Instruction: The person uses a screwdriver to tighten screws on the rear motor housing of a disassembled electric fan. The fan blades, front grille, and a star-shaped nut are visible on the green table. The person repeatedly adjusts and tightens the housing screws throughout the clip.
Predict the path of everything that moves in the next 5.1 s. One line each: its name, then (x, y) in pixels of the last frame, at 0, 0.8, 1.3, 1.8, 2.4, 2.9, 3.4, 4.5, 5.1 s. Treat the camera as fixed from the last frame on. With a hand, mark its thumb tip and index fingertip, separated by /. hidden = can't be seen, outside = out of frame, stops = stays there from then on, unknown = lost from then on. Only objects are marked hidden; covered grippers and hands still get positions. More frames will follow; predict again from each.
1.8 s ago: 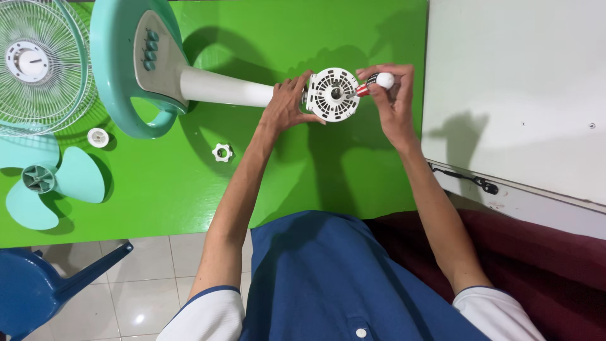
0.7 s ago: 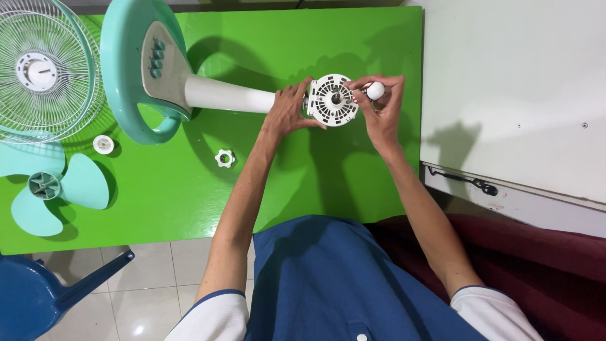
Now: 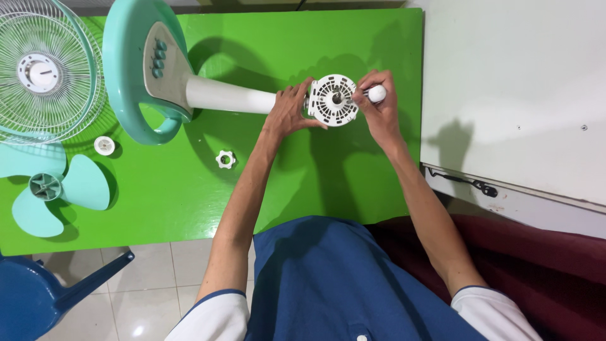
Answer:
screwdriver with red, white and black handle: (368, 95) (370, 91) (364, 87) (365, 88) (358, 101) (345, 101) (353, 99) stops
left hand: (325, 133)/(310, 80) (324, 131)/(309, 78) (324, 132)/(309, 77) (322, 132)/(306, 78) (318, 133)/(306, 76) (325, 127)/(328, 72) stops
right hand: (354, 94)/(364, 87) (366, 87)/(370, 77) (366, 90)/(364, 72) (360, 87)/(372, 71) (376, 104)/(366, 90) (368, 102)/(351, 84) (346, 112)/(374, 99) (348, 98)/(373, 93) (357, 106)/(371, 97)

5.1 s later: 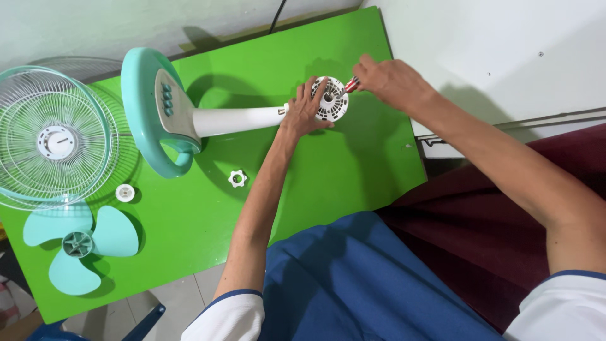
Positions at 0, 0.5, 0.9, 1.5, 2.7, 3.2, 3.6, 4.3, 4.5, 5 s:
screwdriver with red, white and black handle: (353, 84) (358, 87) (353, 80) (357, 81) (357, 68) (359, 69) (359, 63) (358, 72) (366, 73) (358, 69)
right hand: (358, 88)/(368, 75) (356, 89)/(379, 81) (371, 75)/(366, 69) (353, 84)/(379, 74) (355, 71)/(348, 60) (350, 70)/(361, 59) (350, 60)/(362, 53) (346, 69)/(352, 64) (360, 67)/(367, 63) (350, 70)/(363, 59)

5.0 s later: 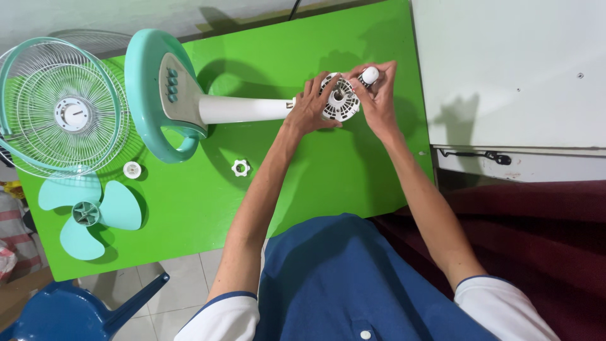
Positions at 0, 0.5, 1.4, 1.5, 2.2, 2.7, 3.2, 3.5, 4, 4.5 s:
screwdriver with red, white and black handle: (363, 81) (374, 78) (387, 102) (383, 105) (372, 106) (380, 104) (383, 105) (381, 107) stops
left hand: (337, 129)/(337, 77) (336, 132)/(339, 78) (335, 135)/(340, 80) (336, 136)/(338, 80) (274, 137)/(263, 116) (247, 172)/(240, 165) (249, 164)/(248, 163) (247, 165)/(246, 166) (249, 162)/(246, 163) (246, 157)/(244, 157)
right hand: (354, 81)/(370, 72) (375, 69)/(381, 58) (372, 95)/(374, 88) (369, 97)/(372, 91) (356, 101)/(359, 87) (364, 93)/(367, 83) (366, 95)/(369, 85) (365, 98)/(368, 86) stops

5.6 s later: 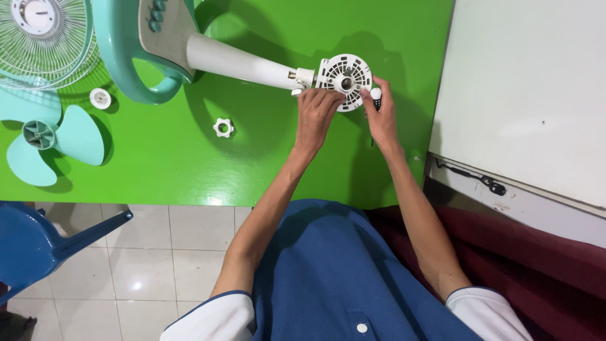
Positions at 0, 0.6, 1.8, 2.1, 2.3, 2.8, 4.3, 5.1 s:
screwdriver with red, white and black handle: (377, 104) (379, 104) (381, 103) (400, 95) (404, 92) (373, 97) (356, 98) (348, 102)
left hand: (342, 103)/(341, 96) (334, 106)/(343, 97) (335, 97)/(315, 65) (335, 97)/(316, 65) (335, 97)/(316, 65) (335, 99)/(316, 66) (334, 98)/(316, 63) (335, 94)/(315, 59)
right hand: (362, 90)/(369, 79) (365, 91)/(372, 79) (368, 89)/(380, 73) (391, 89)/(401, 73) (406, 86)/(413, 75) (374, 99)/(384, 81) (345, 95)/(364, 81) (337, 104)/(354, 89)

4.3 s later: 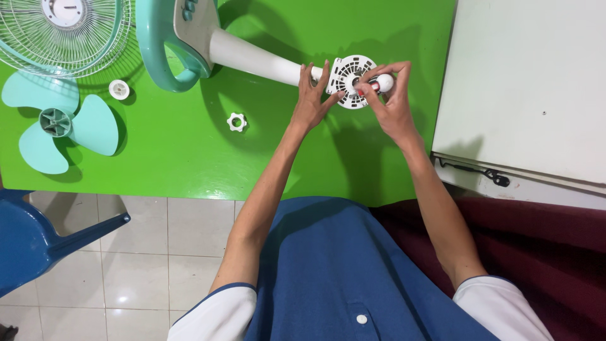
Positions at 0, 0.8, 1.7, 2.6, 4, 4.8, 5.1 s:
screwdriver with red, white and black handle: (373, 87) (365, 90) (368, 86) (372, 79) (380, 82) (385, 83) (391, 82)
right hand: (363, 84)/(381, 71) (354, 93)/(372, 78) (354, 85)/(378, 72) (360, 83)/(374, 62) (376, 82)/(387, 66) (382, 82)/(394, 68) (391, 80)/(403, 66)

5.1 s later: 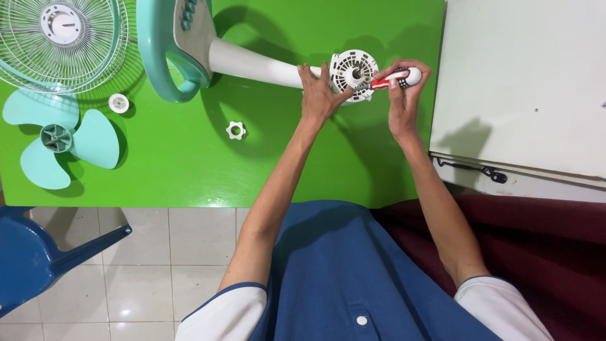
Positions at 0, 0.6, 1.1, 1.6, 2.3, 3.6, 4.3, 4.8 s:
screwdriver with red, white and black handle: (392, 81) (393, 81) (391, 79) (371, 77) (371, 71) stops
right hand: (392, 78)/(404, 64) (393, 78)/(405, 63) (389, 77)/(401, 63) (359, 77)/(376, 64) (362, 70)/(379, 53) (366, 70)/(381, 56) (367, 72)/(386, 59) (372, 70)/(378, 55)

